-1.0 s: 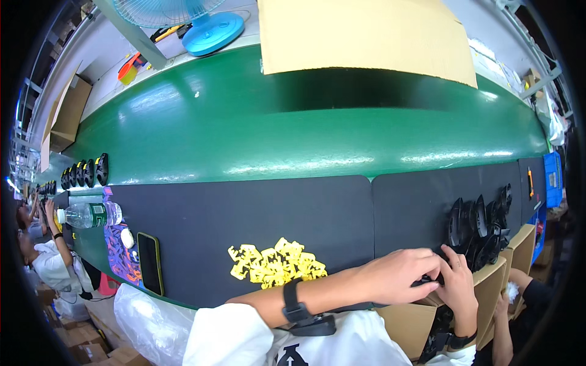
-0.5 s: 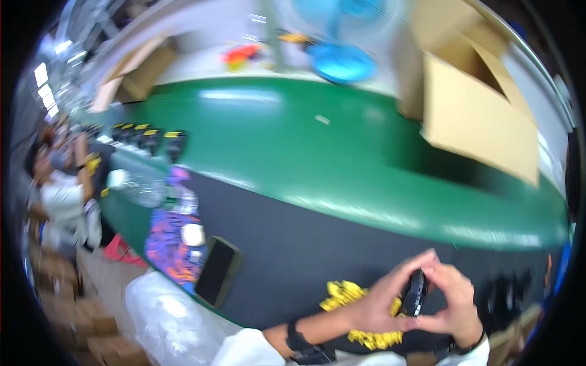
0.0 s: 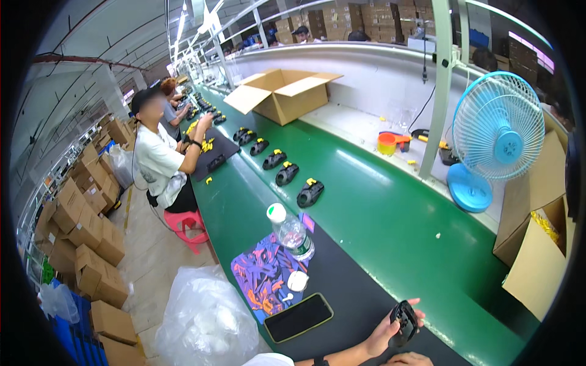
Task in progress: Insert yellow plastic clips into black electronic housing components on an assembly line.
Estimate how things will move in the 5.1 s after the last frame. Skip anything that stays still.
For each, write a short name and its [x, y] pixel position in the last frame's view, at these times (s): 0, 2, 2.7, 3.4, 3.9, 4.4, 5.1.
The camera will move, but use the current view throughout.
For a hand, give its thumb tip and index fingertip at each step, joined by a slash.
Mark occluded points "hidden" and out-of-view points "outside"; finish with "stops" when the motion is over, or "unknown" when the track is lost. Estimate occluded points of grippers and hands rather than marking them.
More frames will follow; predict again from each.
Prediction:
black mouse housing: [403, 324] [430, 345] [421, 342] stops
yellow plastic clip: hidden [449, 339] [431, 352] [430, 354] hidden hidden hidden
left hand: [396, 322]/[415, 301] [423, 357]/[444, 335] [427, 352]/[436, 325] [427, 365]/[434, 331] [427, 364]/[428, 331] [425, 361]/[426, 330] [427, 365]/[428, 335]
right hand: outside [448, 343]/[457, 333] [429, 360]/[436, 352] [433, 359]/[435, 351] [430, 359]/[431, 350] stops

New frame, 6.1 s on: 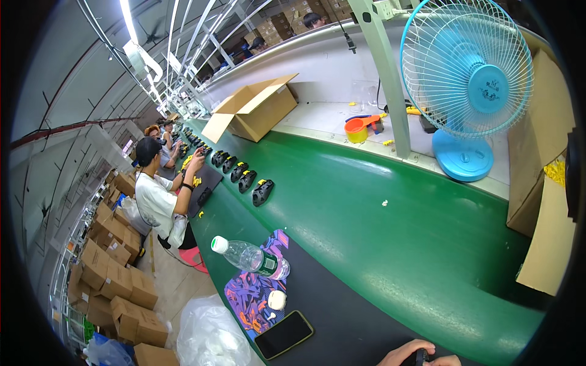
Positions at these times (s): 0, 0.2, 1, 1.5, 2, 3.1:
black mouse housing: [416, 359] [415, 358] [415, 364] outside [420, 365] outside
right hand: outside outside/[426, 364] outside outside outside outside

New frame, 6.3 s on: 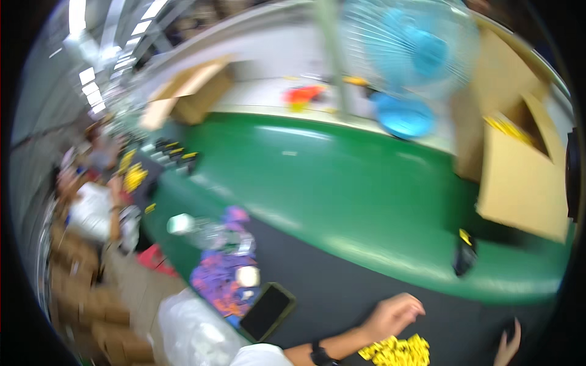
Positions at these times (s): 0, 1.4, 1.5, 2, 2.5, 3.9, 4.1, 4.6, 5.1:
black mouse housing: [508, 331] [426, 340] [411, 339] [391, 298] [400, 302] [401, 304] [399, 303] [413, 303] [411, 314]
yellow plastic clip: hidden hidden hidden hidden [414, 322] [420, 312] [417, 309] [422, 314] [407, 318]
left hand: [416, 311]/[420, 311] [365, 324]/[391, 322] [363, 323]/[385, 309] [351, 283]/[379, 268] [366, 301]/[384, 274] [378, 324]/[379, 282] [379, 322]/[380, 283] [364, 306]/[369, 285] [363, 323]/[376, 284]
right hand: [507, 335]/[516, 322] [366, 346]/[366, 341] [384, 336]/[387, 329] [388, 344]/[390, 337] [402, 333]/[406, 324] [384, 329]/[386, 313] [385, 329]/[384, 314] [380, 335]/[378, 319] [377, 326]/[374, 313]

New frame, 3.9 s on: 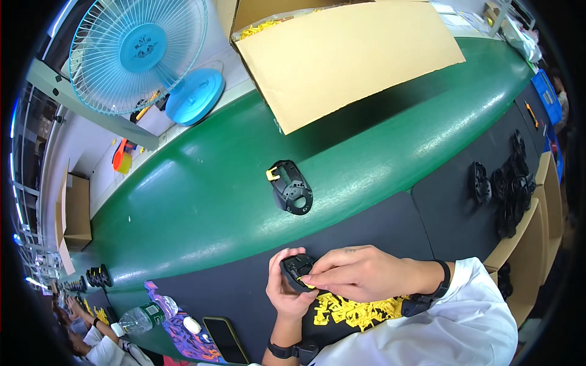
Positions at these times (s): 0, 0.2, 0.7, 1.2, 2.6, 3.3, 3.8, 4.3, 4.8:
black mouse housing: [299, 272] [298, 271] [292, 275] [302, 282] [296, 193] stops
black mouse housing: [479, 183] [479, 183] [479, 183] [479, 183] [362, 253] [283, 272] [293, 281] [311, 282] [306, 281]
yellow plastic clip: [306, 281] [303, 278] [304, 287] [299, 290] [287, 173] stops
yellow plastic clip: hidden hidden hidden hidden hidden [345, 288] [333, 255] [329, 256] [317, 259]
left hand: [318, 288]/[285, 249] [319, 285]/[287, 249] [285, 286]/[269, 266] [296, 302]/[285, 253] [310, 302]/[309, 250] [239, 268]/[263, 235] [254, 276]/[294, 245] [287, 283]/[313, 249] [281, 286]/[307, 249]
right hand: [325, 290]/[305, 282] [327, 289]/[306, 282] [326, 300]/[298, 294] [313, 294]/[287, 294] [404, 266]/[394, 249] [356, 285]/[351, 282] [332, 261]/[326, 252] [331, 264]/[319, 254] [326, 267]/[321, 254]

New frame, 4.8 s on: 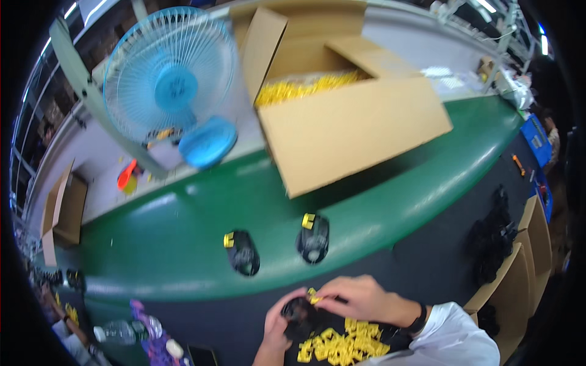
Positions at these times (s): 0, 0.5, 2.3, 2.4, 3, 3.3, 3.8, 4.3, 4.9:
black mouse housing: [301, 318] [293, 311] [297, 316] [298, 317] [357, 228] [356, 234] [330, 224] stops
black mouse housing: hidden hidden hidden hidden [482, 226] [482, 226] [482, 226] [477, 229] [316, 312]
yellow plastic clip: [314, 296] [298, 323] [302, 334] [302, 335] [347, 221] [342, 222] [319, 209] stops
left hand: [279, 320]/[302, 292] [303, 335]/[279, 291] [323, 345]/[273, 312] [322, 345]/[273, 312] [305, 314]/[308, 295] [308, 316]/[312, 301] [304, 310]/[309, 300] [308, 311]/[308, 308] [300, 305]/[294, 284]
right hand: [320, 305]/[317, 294] [307, 329]/[298, 319] [325, 335]/[314, 331] [326, 336]/[315, 332] [348, 243]/[352, 219] [358, 236]/[363, 222] [364, 250]/[363, 240] [474, 237]/[481, 220] [347, 301]/[337, 278]

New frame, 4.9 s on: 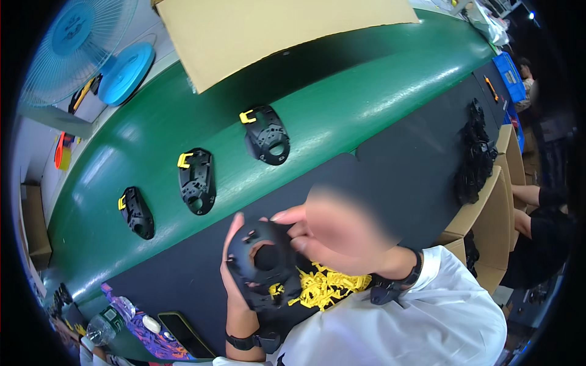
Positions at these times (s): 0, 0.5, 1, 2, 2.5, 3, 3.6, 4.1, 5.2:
black mouse housing: [266, 135] [266, 135] [266, 135] [266, 135] [266, 135] [266, 135] [266, 135] [266, 135] [322, 114]
black mouse housing: [263, 264] [252, 258] [236, 250] [273, 237] [282, 243] [294, 239] [304, 233] [309, 234] [265, 133]
yellow plastic clip: hidden hidden [300, 268] [299, 232] [305, 250] [310, 250] [321, 245] [330, 247] [316, 94]
left hand: [246, 250]/[235, 221] [295, 285]/[195, 251] [226, 277]/[195, 220] [307, 257]/[243, 213] [318, 260]/[240, 221] [328, 260]/[255, 213] [335, 256]/[268, 208] [337, 256]/[272, 230] [304, 221]/[284, 188]
right hand: [301, 242]/[279, 213] [284, 250]/[274, 218] [309, 270]/[302, 261] [311, 236]/[300, 224] [321, 254]/[309, 243] [328, 254]/[313, 250] [338, 247]/[321, 243] [346, 249]/[327, 256] [328, 147]/[328, 107]

